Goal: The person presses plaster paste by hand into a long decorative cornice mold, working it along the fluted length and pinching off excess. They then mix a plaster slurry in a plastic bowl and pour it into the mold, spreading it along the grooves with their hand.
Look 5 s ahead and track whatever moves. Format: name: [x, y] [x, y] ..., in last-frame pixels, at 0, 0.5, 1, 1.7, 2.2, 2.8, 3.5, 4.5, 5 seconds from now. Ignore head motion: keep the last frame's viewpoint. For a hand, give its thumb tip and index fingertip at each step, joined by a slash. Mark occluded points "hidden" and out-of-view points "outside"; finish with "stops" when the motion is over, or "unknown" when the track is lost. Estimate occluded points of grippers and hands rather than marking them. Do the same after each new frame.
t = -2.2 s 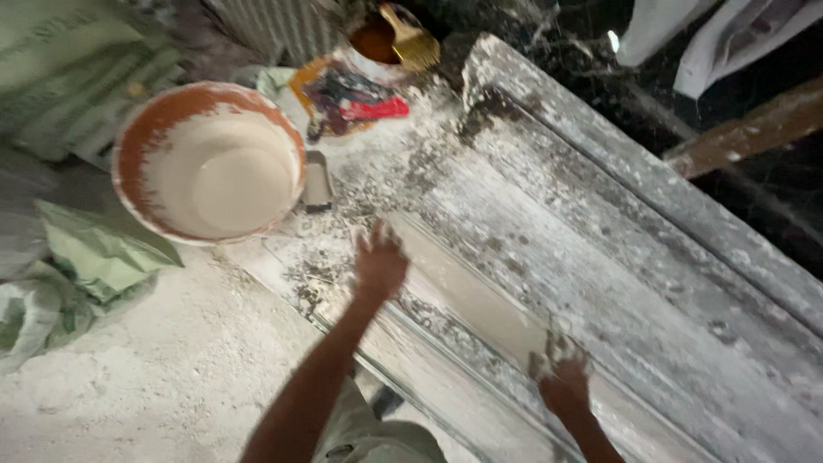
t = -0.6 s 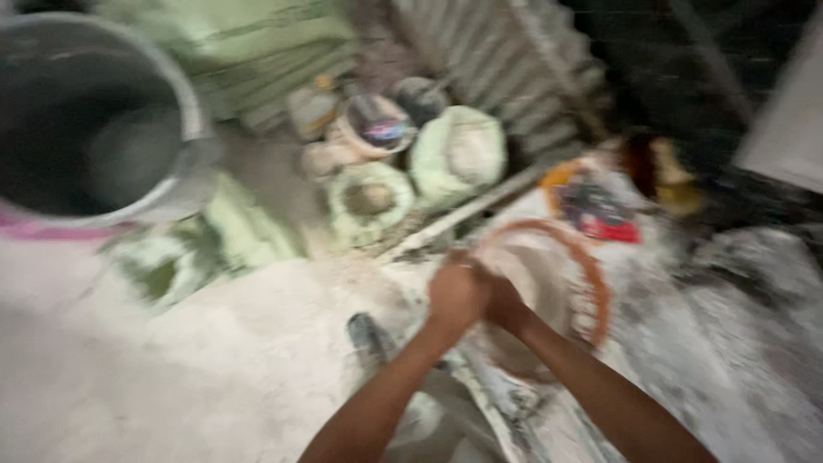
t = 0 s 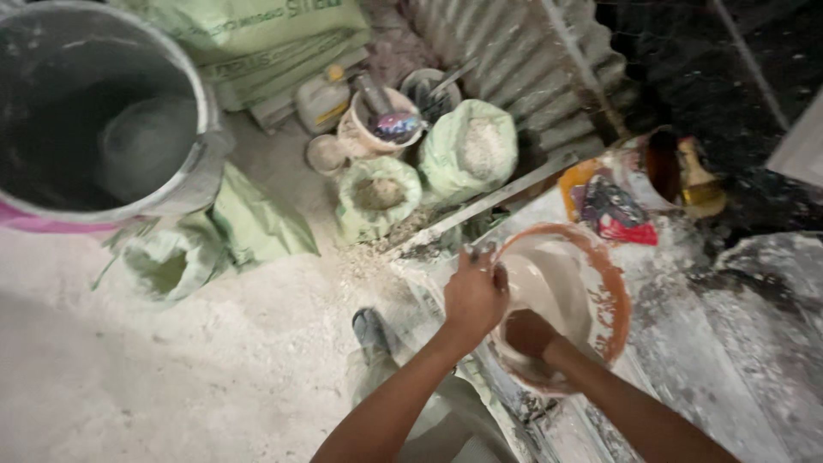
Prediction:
orange plastic bucket: [558, 309] [550, 310] [550, 311] [541, 308] [533, 307] [530, 305] [526, 301] stops
left hand: [499, 271]/[492, 245] [498, 267]/[488, 244] [500, 269]/[488, 247] [493, 269]/[482, 245] [486, 269]/[475, 244] [482, 267]/[476, 245] [481, 266]/[479, 245] [480, 265]/[472, 241] [479, 262]/[469, 241]
right hand: [502, 332]/[505, 330] [509, 331]/[513, 330] [498, 328]/[501, 327] [490, 310]/[494, 313] [485, 291]/[488, 295] [488, 312]/[493, 315] [507, 283]/[510, 279] [487, 280]/[488, 265] [477, 287]/[477, 268]

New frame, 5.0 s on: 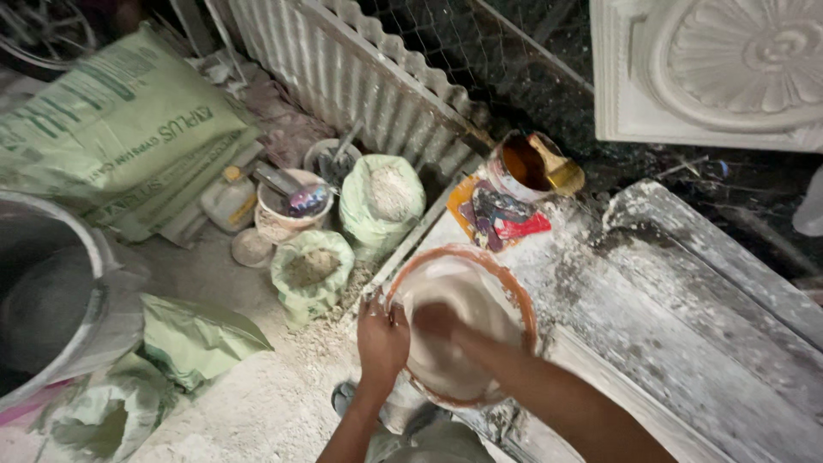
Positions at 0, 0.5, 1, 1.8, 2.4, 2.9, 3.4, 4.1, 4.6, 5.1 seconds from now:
orange plastic bucket: [460, 327] [458, 318] [452, 302] [452, 310] [458, 314] [463, 318] [466, 321] [465, 323] [455, 320] [433, 321]
left hand: [397, 307]/[383, 290] [390, 295]/[375, 279] [384, 291]/[378, 276] [386, 301]/[382, 290] [392, 303]/[382, 290] [394, 305]/[379, 285] [400, 308]/[386, 290] [399, 314]/[390, 298] [391, 310]/[384, 302] [370, 315]/[359, 323]
right hand: [417, 327]/[411, 309] [410, 312]/[397, 292] [426, 278]/[401, 266] [438, 312]/[419, 294] [418, 309]/[406, 291] [414, 316]/[405, 300] [422, 321]/[412, 308] [470, 334]/[461, 326] [435, 281]/[434, 270] [519, 290]/[518, 281]

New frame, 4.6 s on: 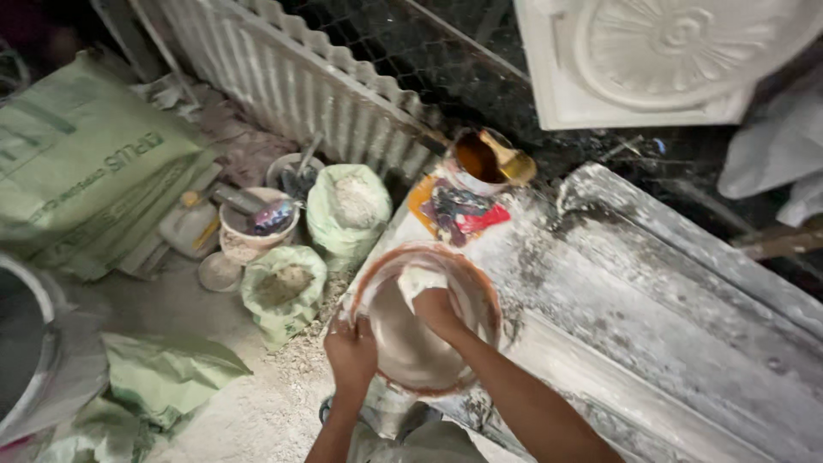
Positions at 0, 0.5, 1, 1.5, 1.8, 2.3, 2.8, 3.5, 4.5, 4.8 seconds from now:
orange plastic bucket: [426, 320] [405, 324] [357, 325] [354, 318] [358, 313] [419, 299] [497, 277] [488, 283] [502, 282] [516, 286]
small rectangular gray scoop container: hidden hidden [436, 294] [384, 239] [403, 249] stops
left hand: [361, 319]/[354, 311] [341, 326]/[331, 336] [308, 370]/[302, 380] [303, 364]/[289, 373] [296, 347]/[292, 361] [361, 325]/[345, 338] [460, 271]/[448, 264] [471, 283]/[469, 283] [490, 289]/[488, 293] [506, 296]/[506, 298]
right hand: [402, 285]/[401, 273] [484, 282]/[481, 274] [445, 296]/[450, 294] [403, 262]/[408, 266] [430, 270]/[426, 266] [488, 282]/[490, 280] [540, 289]/[534, 295] [520, 296]/[514, 295] [529, 297]/[521, 295] [541, 303]/[533, 304]

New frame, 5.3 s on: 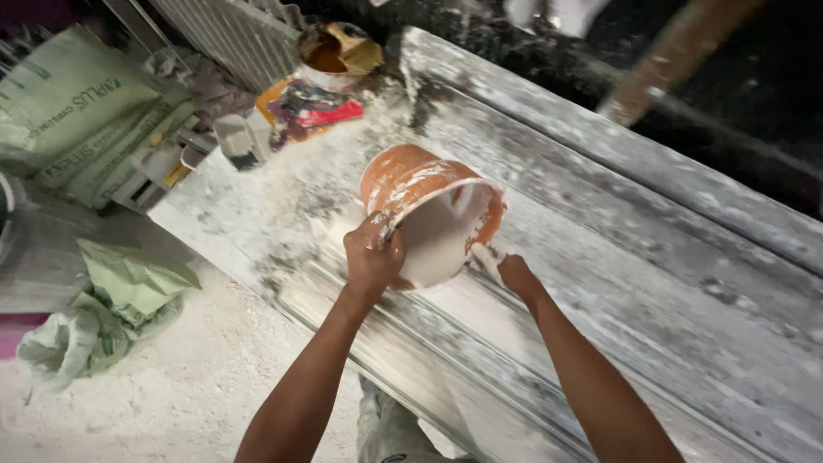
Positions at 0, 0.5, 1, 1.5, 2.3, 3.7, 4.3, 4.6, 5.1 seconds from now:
orange plastic bucket: [431, 216] [633, 332] outside outside outside [527, 441] [318, 284] [282, 240] [269, 228]
left hand: [395, 226]/[394, 220] [637, 370]/[647, 355] outside outside outside outside [249, 308]/[241, 305] [205, 257]/[201, 259] [206, 247]/[198, 244]
right hand: [475, 245]/[474, 254] [657, 347]/[649, 343] outside outside outside [580, 375]/[573, 373] [391, 279]/[397, 271] [354, 248]/[367, 249] [339, 241]/[343, 245]

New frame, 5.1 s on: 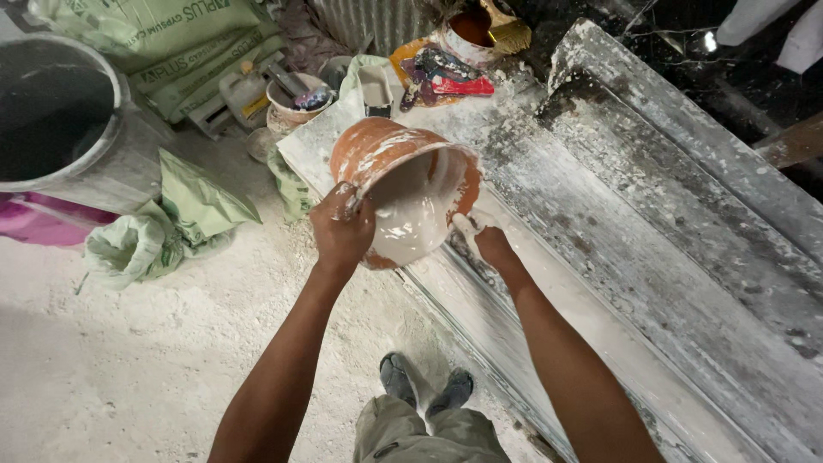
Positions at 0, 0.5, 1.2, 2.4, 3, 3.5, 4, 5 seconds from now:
orange plastic bucket: [406, 192] [418, 193] [573, 337] outside outside outside outside outside
left hand: [365, 198]/[361, 194] [383, 212]/[384, 204] [592, 436]/[608, 448] outside outside outside outside outside
right hand: [455, 218]/[452, 222] [457, 231]/[463, 236] [596, 357]/[598, 356] outside outside outside outside outside

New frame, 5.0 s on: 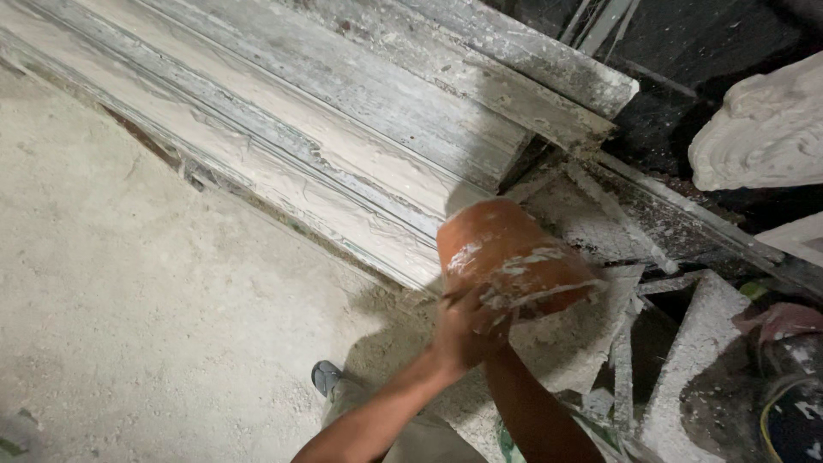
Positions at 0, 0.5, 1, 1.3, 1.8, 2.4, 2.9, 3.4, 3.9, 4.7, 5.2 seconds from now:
orange plastic bucket: [512, 264] [382, 219] [175, 167] [63, 131] outside outside outside outside outside outside outside
left hand: [502, 313]/[503, 307] [330, 240]/[324, 240] [115, 206]/[115, 207] outside outside outside outside outside outside outside outside
right hand: [463, 293]/[455, 294] [489, 265]/[482, 265] [384, 194]/[382, 197] [276, 142]/[279, 148] [124, 61]/[134, 69] [83, 50]/[97, 49] [49, 13]/[66, 10] outside outside [177, 59]/[184, 69] [29, 0]/[49, 0]

